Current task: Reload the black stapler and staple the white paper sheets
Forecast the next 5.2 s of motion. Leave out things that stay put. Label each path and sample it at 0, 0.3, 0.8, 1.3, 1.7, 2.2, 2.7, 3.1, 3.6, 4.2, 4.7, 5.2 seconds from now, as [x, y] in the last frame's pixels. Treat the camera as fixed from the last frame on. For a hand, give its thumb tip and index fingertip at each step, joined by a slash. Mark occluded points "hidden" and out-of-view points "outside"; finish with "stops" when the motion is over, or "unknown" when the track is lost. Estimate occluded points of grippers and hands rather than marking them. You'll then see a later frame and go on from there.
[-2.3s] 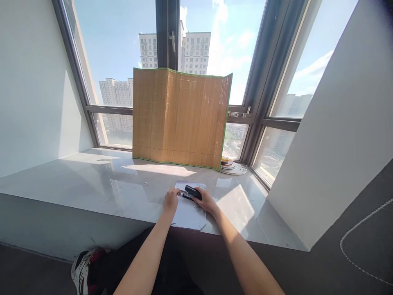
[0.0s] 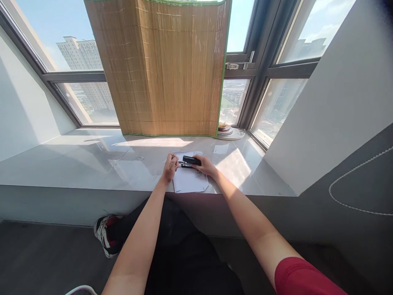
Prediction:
left hand: [178, 157]/[176, 160] [180, 158]/[180, 160] [176, 159]/[178, 162] [176, 158]/[177, 159] [180, 163]/[182, 162] [182, 164]/[182, 163] [181, 162]/[180, 160] [179, 161]/[179, 159] [177, 159]/[178, 157] [179, 160]/[179, 159] [184, 162]/[184, 162] [181, 161]/[183, 161]

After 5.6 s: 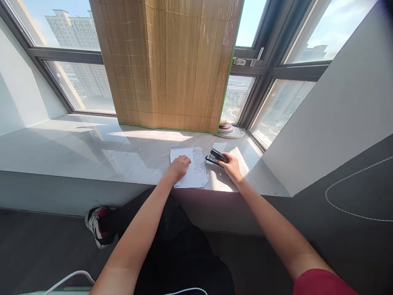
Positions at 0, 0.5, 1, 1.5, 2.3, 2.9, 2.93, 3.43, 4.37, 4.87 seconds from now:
black stapler: [217, 157] [217, 169] [217, 168] [216, 168] [212, 167] [211, 167] [211, 167] [219, 160] [215, 158] [217, 161]
white paper sheets: [189, 167] [188, 166] [189, 166] [189, 166] [189, 166] [189, 166] [189, 166] [189, 168] [215, 172] [216, 173]
left hand: [188, 164]/[192, 166] [200, 175]/[203, 168] [202, 177]/[206, 170] [203, 182]/[210, 176] [206, 182]/[212, 176] [206, 183]/[211, 177] [206, 183]/[211, 177] [202, 176]/[203, 175] [186, 158]/[182, 169] [188, 160]/[183, 171]
right hand: [216, 161]/[217, 156] [216, 173]/[215, 166] [216, 171]/[213, 163] [215, 170]/[210, 162] [214, 169]/[206, 162] [213, 172]/[205, 163] [214, 172]/[206, 163] [218, 160]/[219, 157] [216, 161]/[218, 161] [216, 150]/[213, 146]

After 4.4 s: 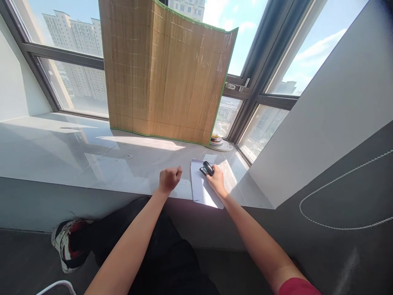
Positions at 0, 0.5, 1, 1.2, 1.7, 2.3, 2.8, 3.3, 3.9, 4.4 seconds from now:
black stapler: [207, 170] [208, 173] [195, 170] [177, 166] [157, 165] [182, 167] stops
white paper sheets: [207, 184] [208, 184] [193, 180] [172, 177] [151, 177] [181, 179] stops
left hand: [180, 168]/[175, 179] [182, 170]/[176, 181] [197, 186]/[191, 194] [197, 187]/[192, 197] [185, 178]/[181, 191] [168, 164]/[172, 176] [172, 168]/[175, 166] [175, 176]/[175, 168] [178, 176]/[173, 168] [180, 176]/[173, 168]
right hand: [207, 173]/[210, 172] [208, 161]/[206, 158] [193, 162]/[191, 158] [177, 158]/[175, 155] [157, 156]/[162, 150] [182, 159]/[183, 155] [180, 160]/[182, 153] [190, 161]/[190, 154] [189, 163]/[190, 158] [190, 158]/[191, 155]

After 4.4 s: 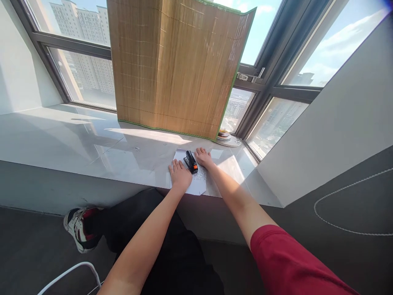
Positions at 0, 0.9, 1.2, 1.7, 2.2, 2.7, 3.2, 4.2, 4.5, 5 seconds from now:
left hand: [186, 169]/[179, 161] [186, 167]/[179, 160] [186, 168]/[180, 161] [183, 165]/[182, 156] [171, 158]/[175, 155] [162, 161]/[167, 152] [161, 162]/[163, 154] [158, 163]/[160, 155] [159, 163]/[161, 155] [160, 159]/[167, 152]
right hand: [196, 152]/[197, 149] [204, 160]/[201, 159] [201, 157]/[197, 156] [194, 160]/[192, 158] [199, 157]/[193, 156] [202, 159]/[195, 156] [199, 159]/[194, 160] [201, 159]/[196, 158] [199, 157]/[194, 158] [193, 161]/[192, 159]

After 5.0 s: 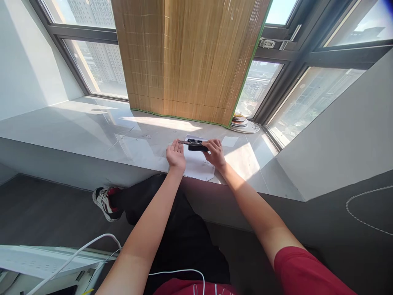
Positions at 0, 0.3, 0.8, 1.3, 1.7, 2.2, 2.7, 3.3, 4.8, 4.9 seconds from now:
silver staple strip: hidden hidden [178, 149] [180, 149] [180, 149] [188, 150] [191, 149] hidden hidden [226, 138]
left hand: [168, 146]/[175, 139] [169, 146]/[175, 139] [169, 146]/[177, 140] [174, 144]/[178, 137] [174, 144]/[179, 137] [187, 144]/[189, 139] [199, 147]/[194, 146] [183, 140]/[186, 146] [176, 135]/[178, 135] [177, 136]/[178, 133]
right hand: [202, 148]/[200, 146] [201, 149]/[197, 149] [204, 147]/[199, 149] [207, 144]/[208, 142] [205, 147]/[206, 144] [203, 147]/[204, 144] [195, 154]/[196, 150] [227, 142]/[227, 142] [211, 135]/[211, 132] [209, 136]/[208, 133]

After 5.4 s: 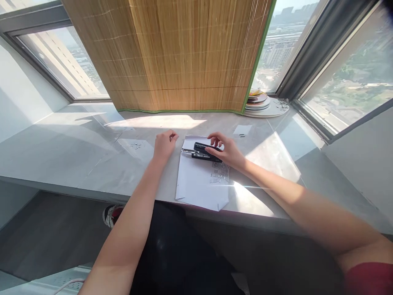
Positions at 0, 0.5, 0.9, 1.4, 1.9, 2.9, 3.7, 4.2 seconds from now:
black stapler: [207, 152] [205, 152] [206, 152] [205, 151] [206, 152] [208, 151] [214, 148] [214, 150]
silver staple strip: [174, 136] [180, 138] [185, 150] [184, 149] [184, 149] [188, 150] hidden hidden
left hand: [177, 136]/[179, 138] [187, 138]/[183, 135] [193, 152]/[195, 149] [192, 153]/[196, 151] [193, 153]/[195, 151] [189, 153]/[189, 149] [193, 151]/[190, 148] [198, 154]/[195, 150]
right hand: [205, 148]/[207, 140] [204, 156]/[202, 148] [204, 156]/[202, 148] [204, 156]/[202, 148] [204, 156]/[202, 149] [205, 156]/[204, 148] [210, 153]/[210, 144] [210, 156]/[209, 146]

